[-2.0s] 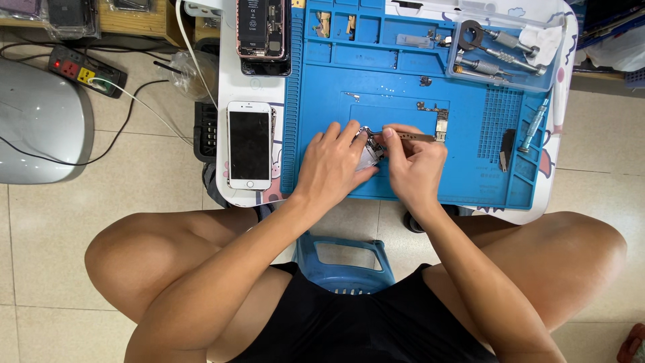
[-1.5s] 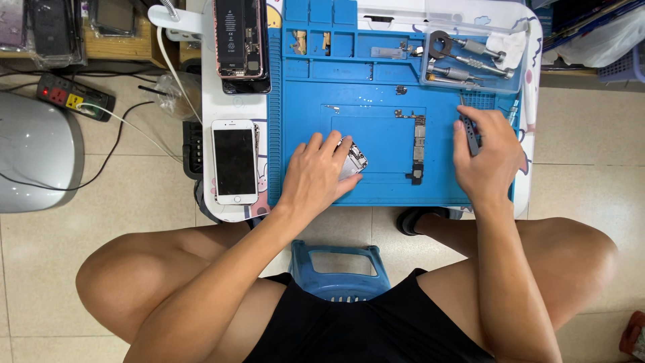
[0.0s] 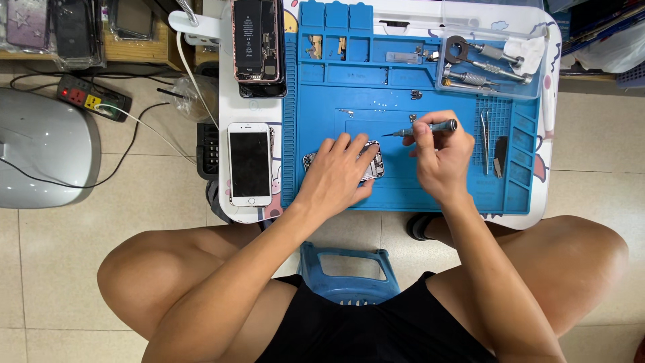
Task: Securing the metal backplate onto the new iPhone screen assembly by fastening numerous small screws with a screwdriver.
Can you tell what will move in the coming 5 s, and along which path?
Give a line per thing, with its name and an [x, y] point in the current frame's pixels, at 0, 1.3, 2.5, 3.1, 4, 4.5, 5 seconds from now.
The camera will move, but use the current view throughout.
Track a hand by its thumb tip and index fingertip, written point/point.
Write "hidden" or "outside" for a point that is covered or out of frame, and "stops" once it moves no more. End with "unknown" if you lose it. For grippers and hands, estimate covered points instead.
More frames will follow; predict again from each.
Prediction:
light blue precision screwdriver: [425, 128] [389, 128] [388, 134] [381, 140] [391, 137] stops
right hand: [418, 120]/[414, 127] [383, 121]/[393, 117] [389, 126]/[388, 120] [378, 135]/[378, 130] [391, 132]/[394, 130] [387, 125]/[424, 137] [372, 137]/[399, 120]

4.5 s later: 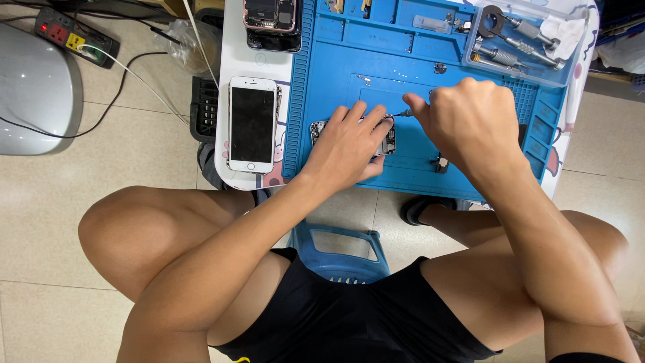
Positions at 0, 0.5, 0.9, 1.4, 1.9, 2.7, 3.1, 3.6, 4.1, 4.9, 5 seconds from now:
light blue precision screwdriver: [411, 112] [410, 109] [420, 104] [407, 111] [411, 107] [514, 78] [569, 100] [553, 117] [550, 117] [545, 117] [545, 117]
right hand: [410, 97]/[448, 115] [392, 109]/[424, 93] [405, 107]/[421, 100] [394, 120]/[405, 100] [407, 109]/[404, 99] [511, 72]/[515, 68] [572, 102]/[570, 103] [559, 90]/[572, 87] [497, 52]/[494, 42] [548, 37]/[553, 21] [545, 42]/[554, 19]

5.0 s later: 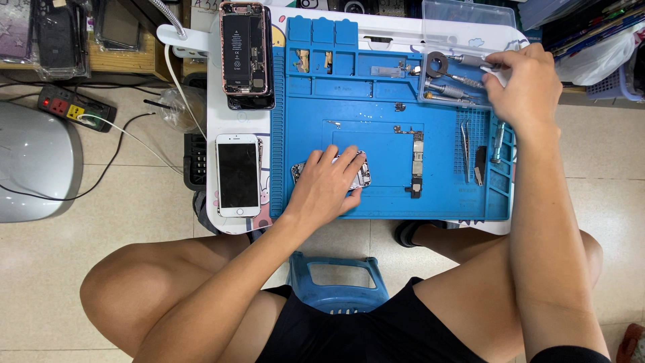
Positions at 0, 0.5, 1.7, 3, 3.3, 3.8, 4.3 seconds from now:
grey precision screwdriver: [474, 61] [473, 60] [380, 145] [369, 149] stops
right hand: [486, 77]/[490, 58] [485, 67]/[495, 58] [382, 135]/[392, 136] [369, 132]/[369, 130] [377, 133]/[370, 129] [375, 132]/[372, 132] [375, 147]/[373, 137]

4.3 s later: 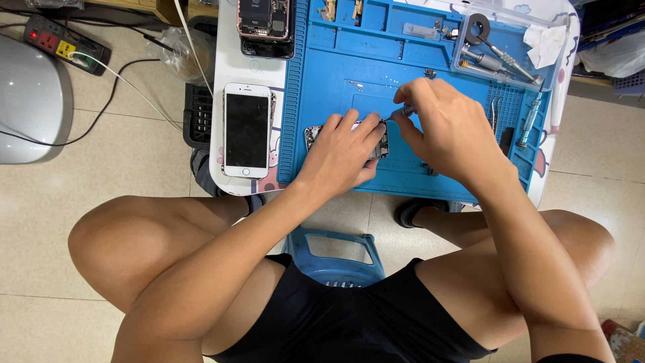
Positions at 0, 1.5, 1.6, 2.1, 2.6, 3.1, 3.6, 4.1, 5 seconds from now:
curved metal tweezers: [494, 119] [494, 119] [494, 119] [494, 119] [494, 119] [494, 119] [494, 119] [506, 129] [445, 136]
grey precision screwdriver: [401, 113] [400, 114] [399, 116] [405, 114] [450, 96] [525, 39] [510, 46] stops
right hand: [402, 113]/[403, 100] [397, 117]/[404, 105] [397, 118]/[402, 116] [402, 118]/[406, 114] [435, 90]/[450, 93] [521, 43]/[528, 31] [522, 49]/[516, 37] [496, 118]/[500, 129] [415, 120]/[411, 128]

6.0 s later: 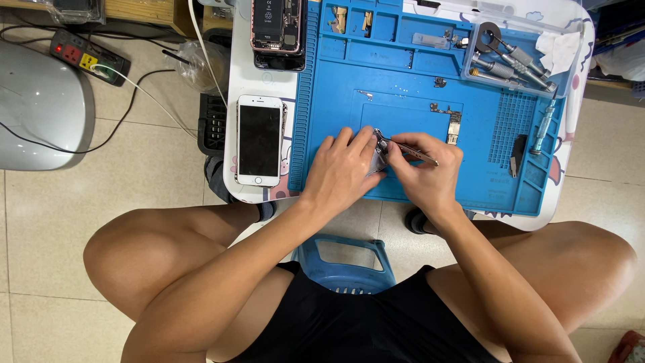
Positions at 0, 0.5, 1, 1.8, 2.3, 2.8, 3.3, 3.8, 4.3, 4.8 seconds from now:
opened phone chassis with metal backplate: [357, 161] [356, 162] [354, 161] [361, 157] [364, 145] stops
curved metal tweezers: [409, 149] [407, 150] [401, 155] [440, 148] [460, 162] [467, 163] [471, 185] [467, 187] [488, 184] [497, 197]
left hand: [377, 174]/[371, 140] [378, 172]/[372, 139] [378, 170]/[371, 139] [380, 168]/[379, 139] [409, 156]/[413, 143] [410, 152]/[412, 157] [417, 153]/[421, 151] [419, 153]/[424, 153] [401, 154]/[409, 140] [390, 164]/[400, 137]
right hand: [393, 139]/[392, 138] [391, 141]/[391, 140] [388, 144]/[385, 144] [421, 138]/[422, 133] [433, 159]/[433, 153] [439, 164]/[438, 159] [445, 172]/[440, 170] [445, 174]/[438, 174] [462, 172]/[460, 171] [475, 192]/[478, 188]

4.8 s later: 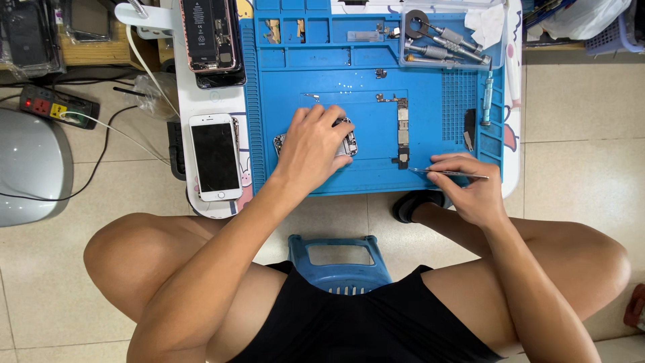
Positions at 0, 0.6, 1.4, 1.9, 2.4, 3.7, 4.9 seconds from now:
opened phone chassis with metal backplate: [315, 144] [315, 145] [316, 144] [330, 137] stops
curved metal tweezers: [450, 173] [451, 171] [454, 131] [449, 122] stops
light blue precision screwdriver: [487, 100] [487, 100] [487, 100] [486, 101] [485, 102] [400, 113] [392, 115]
left hand: [345, 160]/[348, 132] [345, 161]/[348, 134] [340, 159]/[341, 132] [354, 153]/[356, 129] [357, 154]/[361, 119] [300, 167]/[311, 118] [361, 153]/[361, 130]
right hand: [429, 172]/[430, 168] [429, 172]/[431, 167] [441, 135]/[451, 109] [481, 90]/[485, 78] [474, 90]/[490, 102] [387, 115]/[386, 110] [378, 112]/[384, 118]

